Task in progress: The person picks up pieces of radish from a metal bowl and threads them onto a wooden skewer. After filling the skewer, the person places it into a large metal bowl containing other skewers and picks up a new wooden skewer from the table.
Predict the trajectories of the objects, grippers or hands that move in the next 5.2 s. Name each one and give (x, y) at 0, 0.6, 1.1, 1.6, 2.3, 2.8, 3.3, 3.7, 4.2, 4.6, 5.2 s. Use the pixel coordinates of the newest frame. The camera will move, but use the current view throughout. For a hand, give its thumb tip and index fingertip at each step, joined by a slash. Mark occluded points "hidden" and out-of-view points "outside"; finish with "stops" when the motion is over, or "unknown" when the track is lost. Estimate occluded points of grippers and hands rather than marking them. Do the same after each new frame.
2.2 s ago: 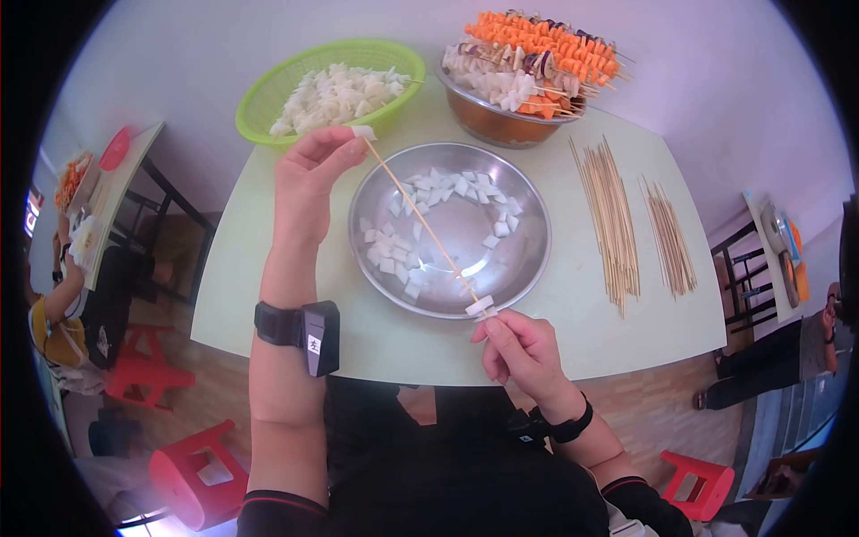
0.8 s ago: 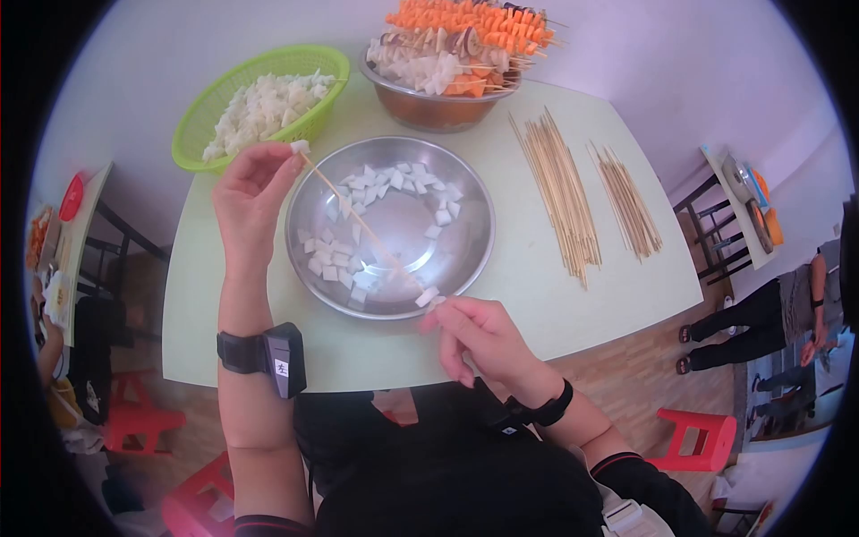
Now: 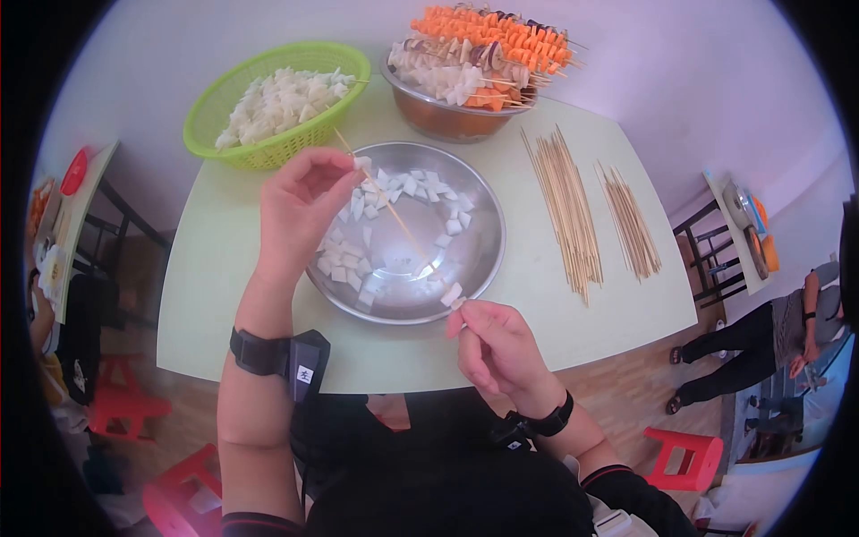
wooden skewer with radish pieces: (400, 222) (396, 217) (406, 194) (408, 193) (445, 225) (441, 229) (418, 249) (411, 251) (414, 248) (414, 250) (420, 242)
white radish piece: (362, 164) (379, 178) (418, 215) (421, 216) (462, 250) (459, 256) (442, 282) (437, 282) (440, 280) (438, 280) (448, 266)
white radish piece: hidden hidden hidden hidden hidden (375, 226) (351, 175) (346, 165) (347, 160) (349, 163) (348, 167)
left hand: (349, 176)/(345, 160) (369, 194)/(366, 178) (399, 224)/(399, 208) (407, 230)/(407, 214) (359, 277)/(362, 264) (369, 236)/(374, 221) (343, 182)/(340, 171) (335, 172)/(334, 160) (336, 174)/(332, 162) (336, 179)/(336, 167) (335, 184)/(338, 174)
right hand: (474, 305)/(448, 334) (445, 311)/(429, 328) (451, 284)/(429, 310) (454, 283)/(430, 307) (499, 308)/(477, 328) (493, 315)/(472, 334) (483, 331)/(467, 350) (479, 337)/(467, 355) (486, 331)/(475, 355) (484, 334)/(474, 356) (499, 315)/(494, 321)

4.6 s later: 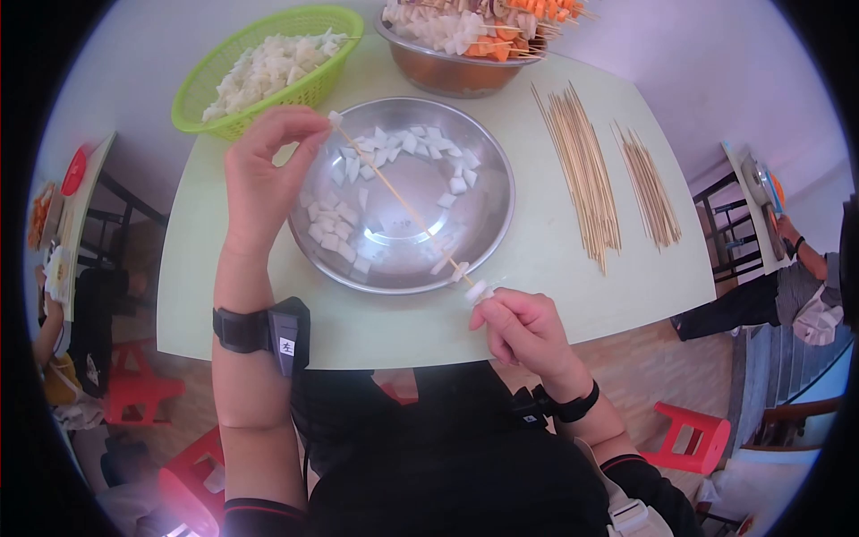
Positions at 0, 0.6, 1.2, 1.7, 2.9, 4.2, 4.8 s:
wooden skewer with radish pieces: (409, 211) (416, 202) (424, 191) (407, 196) (424, 205) (430, 217) (409, 207)
white radish piece: (438, 244) (448, 228) (458, 212) (435, 221) (442, 229) (444, 241) (428, 231)
white radish piece: (334, 119) (333, 124) (329, 118) (326, 113) (288, 105) (301, 112) (319, 108)
right hand: (490, 305)/(478, 330) (506, 284)/(501, 291) (516, 265)/(508, 254) (497, 275)/(472, 313) (496, 294)/(477, 286) (490, 308)/(485, 309) (484, 287)/(469, 293)

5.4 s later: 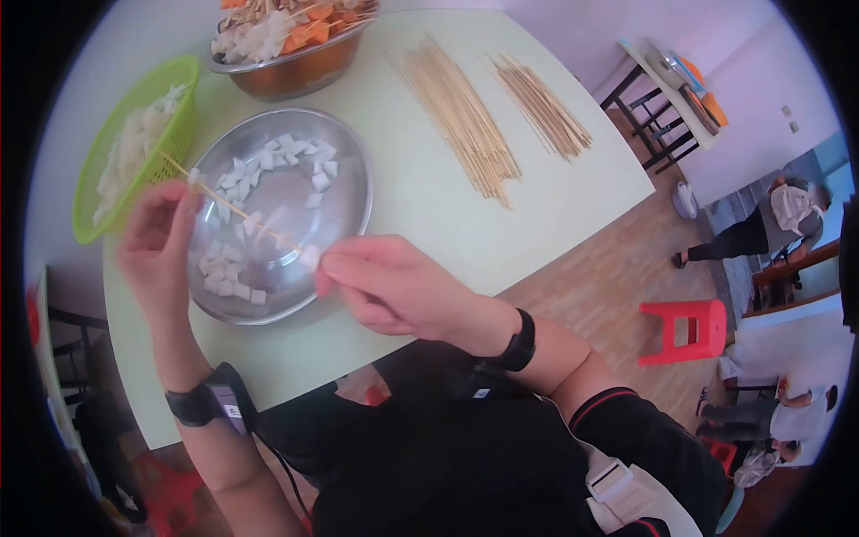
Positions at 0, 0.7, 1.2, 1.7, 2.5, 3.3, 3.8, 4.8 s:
wooden skewer with radish pieces: (244, 215) (237, 211) (238, 212) (230, 208) (221, 205) (216, 196) (229, 192) (291, 189)
white radish piece: (252, 223) (242, 214) (248, 221) (246, 225) (234, 219) (228, 203) (243, 203) (320, 212)
white radish piece: (195, 177) (186, 174) (197, 175) (196, 174) (203, 181) (212, 187) (230, 188) (299, 192)
left hand: (178, 201)/(175, 186) (178, 198)/(174, 181) (189, 196)/(179, 179) (188, 198)/(180, 176) (198, 204)/(191, 187) (210, 209)/(201, 194) (223, 214)/(219, 200) (240, 259)/(236, 250)
right hand: (334, 264)/(328, 298) (313, 260)/(313, 293) (316, 272)/(313, 275) (314, 282)/(312, 274) (306, 263)/(300, 293) (306, 241)/(293, 277) (316, 242)/(306, 273) (384, 260)/(373, 283)

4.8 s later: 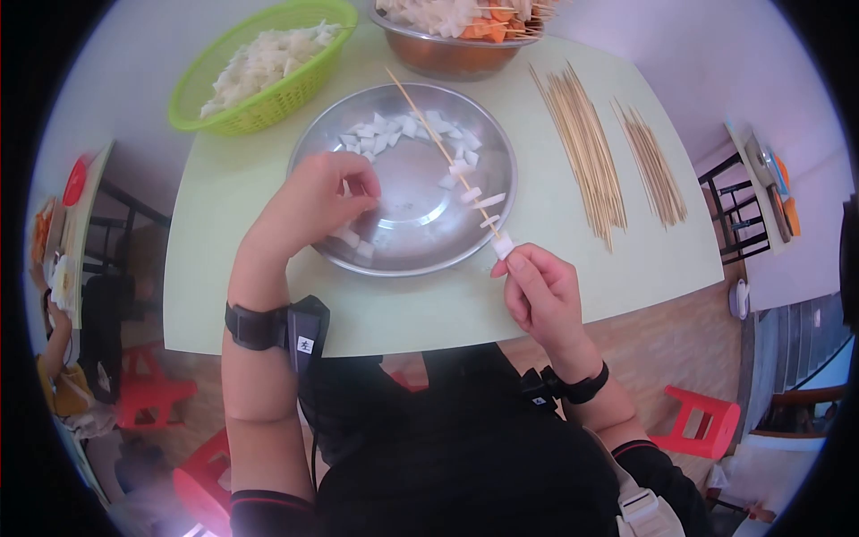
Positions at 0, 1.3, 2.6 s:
wooden skewer with radish pieces: (451, 164) (404, 191) (413, 195)
white radish piece: (471, 195) (441, 225) (441, 228)
white radish piece: (458, 169) (425, 209) (431, 213)
white radish piece: hidden (330, 117) (349, 111)
left hand: (365, 207)/(364, 197) (323, 129)/(316, 118) (340, 129)/(333, 115)
right hand: (516, 258)/(496, 276) (494, 278)/(478, 289) (487, 283)/(473, 300)

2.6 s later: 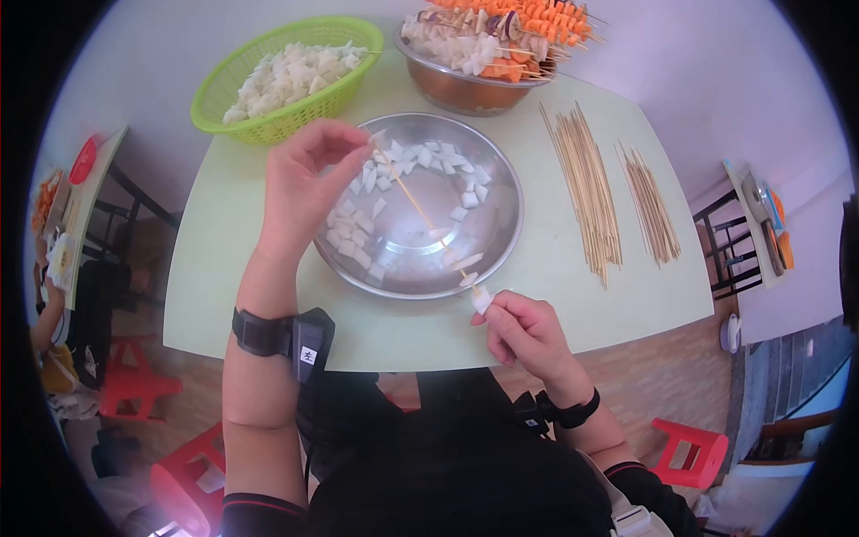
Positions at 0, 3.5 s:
wooden skewer with radish pieces: (428, 224) (448, 208)
white radish piece: (452, 256) (467, 237)
white radish piece: (444, 242) (457, 214)
white radish piece: (377, 138) (448, 198)
left hand: (367, 155)/(361, 141) (380, 214)/(386, 203)
right hand: (492, 310)/(477, 325) (504, 296)/(490, 312)

